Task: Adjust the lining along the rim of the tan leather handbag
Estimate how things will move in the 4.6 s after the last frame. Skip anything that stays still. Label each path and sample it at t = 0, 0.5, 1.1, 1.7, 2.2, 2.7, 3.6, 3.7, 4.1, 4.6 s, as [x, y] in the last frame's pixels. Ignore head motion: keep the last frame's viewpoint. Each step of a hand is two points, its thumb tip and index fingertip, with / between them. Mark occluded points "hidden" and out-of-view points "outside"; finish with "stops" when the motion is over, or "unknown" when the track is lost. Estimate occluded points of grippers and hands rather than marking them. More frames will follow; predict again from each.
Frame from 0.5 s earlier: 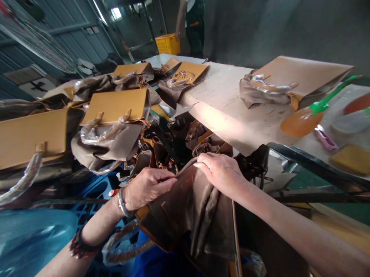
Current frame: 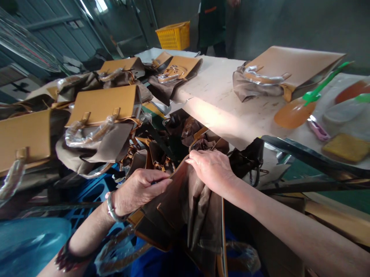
tan leather handbag with brown lining: [182, 212] [182, 209] [181, 194] [169, 196] [169, 196] [170, 203] [167, 228] [167, 225] [165, 220] [168, 221]
left hand: [171, 183]/[170, 188] [172, 182]/[166, 193] [171, 177]/[174, 177] [170, 168]/[176, 170] [170, 170]/[174, 175] [173, 174]/[183, 177] [169, 192]/[180, 188] [168, 191]/[180, 187] [169, 189]/[182, 185] [178, 181]/[187, 184]
right hand: [189, 159]/[194, 162] [186, 157]/[186, 150] [180, 156]/[183, 161] [175, 162]/[179, 166] [181, 165]/[177, 159] [189, 183]/[187, 172] [186, 176]/[192, 182] [186, 175]/[191, 180] [186, 172]/[189, 176] [187, 174]/[190, 181]

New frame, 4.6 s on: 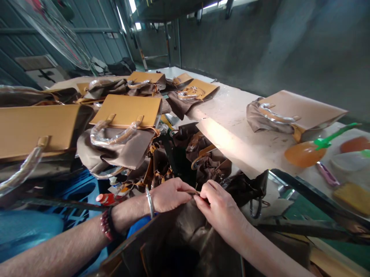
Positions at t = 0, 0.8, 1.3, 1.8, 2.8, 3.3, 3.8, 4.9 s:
tan leather handbag with brown lining: [179, 245] [174, 250] [175, 264] [174, 263] [175, 257] [173, 256] [179, 253] [174, 249]
left hand: [194, 201]/[200, 206] [182, 194]/[188, 196] [180, 200]/[187, 199] [178, 197]/[185, 196] [177, 198]/[185, 196] [175, 180]/[184, 199] [171, 204]/[182, 196] [154, 212]/[161, 210]
right hand: [200, 194]/[205, 203] [201, 197]/[200, 201] [200, 198]/[197, 200] [200, 198]/[198, 193] [188, 196]/[196, 200] [186, 193]/[191, 198] [185, 194]/[187, 196] [195, 204]/[208, 213]

